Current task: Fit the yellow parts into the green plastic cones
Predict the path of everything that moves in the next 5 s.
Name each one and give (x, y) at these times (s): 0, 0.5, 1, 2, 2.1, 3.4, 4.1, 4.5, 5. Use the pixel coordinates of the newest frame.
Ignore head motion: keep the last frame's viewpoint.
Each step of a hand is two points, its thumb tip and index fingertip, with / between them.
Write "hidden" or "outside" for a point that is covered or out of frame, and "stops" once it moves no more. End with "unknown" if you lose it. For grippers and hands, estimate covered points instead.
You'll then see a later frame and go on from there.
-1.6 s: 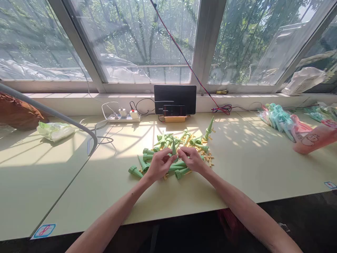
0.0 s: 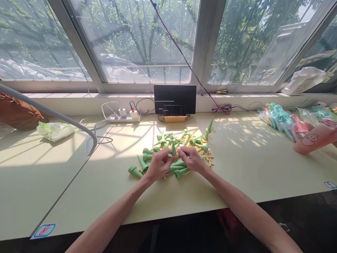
green plastic cone: (174, 149) (172, 148) (176, 154) (173, 149) (174, 150) (177, 156) (177, 157) (177, 155) (177, 154)
left hand: (177, 157)/(171, 161) (177, 155)/(172, 161) (175, 158)/(180, 154) (178, 156)/(170, 162) (177, 156)/(172, 161) (174, 151)/(170, 164) (176, 153)/(170, 163) (177, 155)/(174, 156) (176, 156)/(176, 154)

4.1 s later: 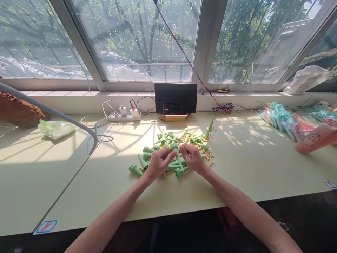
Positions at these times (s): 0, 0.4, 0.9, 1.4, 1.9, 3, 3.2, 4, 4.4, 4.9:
green plastic cone: (177, 156) (177, 154) (177, 152) (180, 151) (180, 148) (174, 147) (175, 147) (179, 149) (177, 154) (178, 154)
left hand: (176, 152)/(170, 161) (177, 154)/(174, 155) (176, 154)/(176, 152) (173, 155)/(179, 144) (171, 149)/(172, 144) (176, 155)/(174, 155) (177, 156)/(175, 153) (177, 153)/(176, 144) (175, 150)/(172, 162) (178, 154)/(172, 160)

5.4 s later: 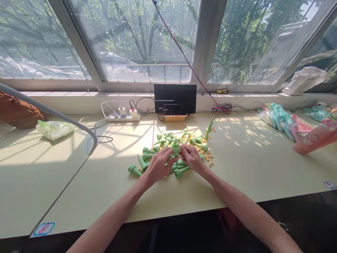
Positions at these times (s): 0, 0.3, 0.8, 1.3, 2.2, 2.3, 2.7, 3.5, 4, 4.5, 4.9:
left hand: (177, 157)/(171, 161) (173, 156)/(180, 151) (171, 149)/(172, 147) (174, 151)/(171, 161) (175, 157)/(178, 150) (174, 158)/(179, 149) (175, 156)/(179, 146) (176, 153)/(171, 162) stops
right hand: (180, 146)/(185, 156) (180, 146)/(183, 156) (183, 144)/(186, 154) (180, 148)/(183, 156) (180, 148)/(187, 156) (180, 148)/(187, 156) (180, 146)/(183, 156) (178, 150)/(186, 158) (178, 150)/(185, 158) (178, 150)/(186, 158) (175, 154)/(183, 160)

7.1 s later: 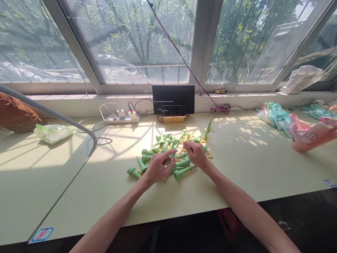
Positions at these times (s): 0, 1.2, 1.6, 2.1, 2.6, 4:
left hand: (173, 159)/(177, 152) (171, 153)/(171, 158) (173, 154)/(168, 164) (174, 154)/(169, 164) (174, 155)/(169, 164) (170, 151)/(171, 146)
right hand: (185, 143)/(190, 153) (181, 149)/(182, 152) (180, 152)/(182, 155) (181, 152)/(184, 156) (182, 151)/(183, 156) (176, 153)/(175, 155)

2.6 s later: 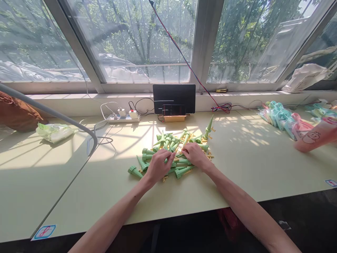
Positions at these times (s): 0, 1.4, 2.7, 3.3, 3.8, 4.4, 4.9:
green plastic cone: (173, 163) (173, 163) (173, 163) (172, 162) (173, 162) (173, 161) (172, 145)
small yellow plastic valve: hidden (175, 151) (185, 140) (182, 141) (180, 143) (181, 142) (179, 144)
left hand: (174, 154)/(169, 163) (171, 150)/(172, 145) (176, 156)/(175, 153) (177, 161)/(176, 159) (178, 163)/(177, 158) (177, 162)/(179, 155) (172, 153)/(172, 144)
right hand: (182, 150)/(183, 155) (176, 152)/(176, 154) (186, 142)/(184, 142) (184, 144)/(182, 143) (183, 144)/(181, 144) (182, 145)/(179, 145) (181, 146)/(178, 146)

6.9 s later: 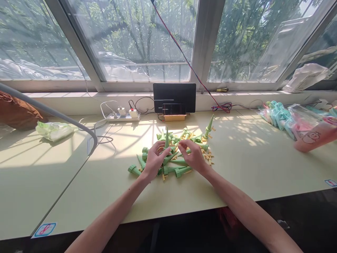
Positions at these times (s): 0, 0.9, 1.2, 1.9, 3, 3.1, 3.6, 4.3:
green plastic cone: (167, 142) (169, 143) (170, 143) (170, 144) (169, 144) (170, 144) (170, 144) (176, 141)
left hand: (172, 147)/(169, 145) (174, 150)/(172, 146) (174, 150)/(173, 145) (174, 151)/(173, 146) (174, 152)/(173, 145) (174, 152)/(172, 146) (174, 152)/(172, 145) (179, 148)/(179, 142)

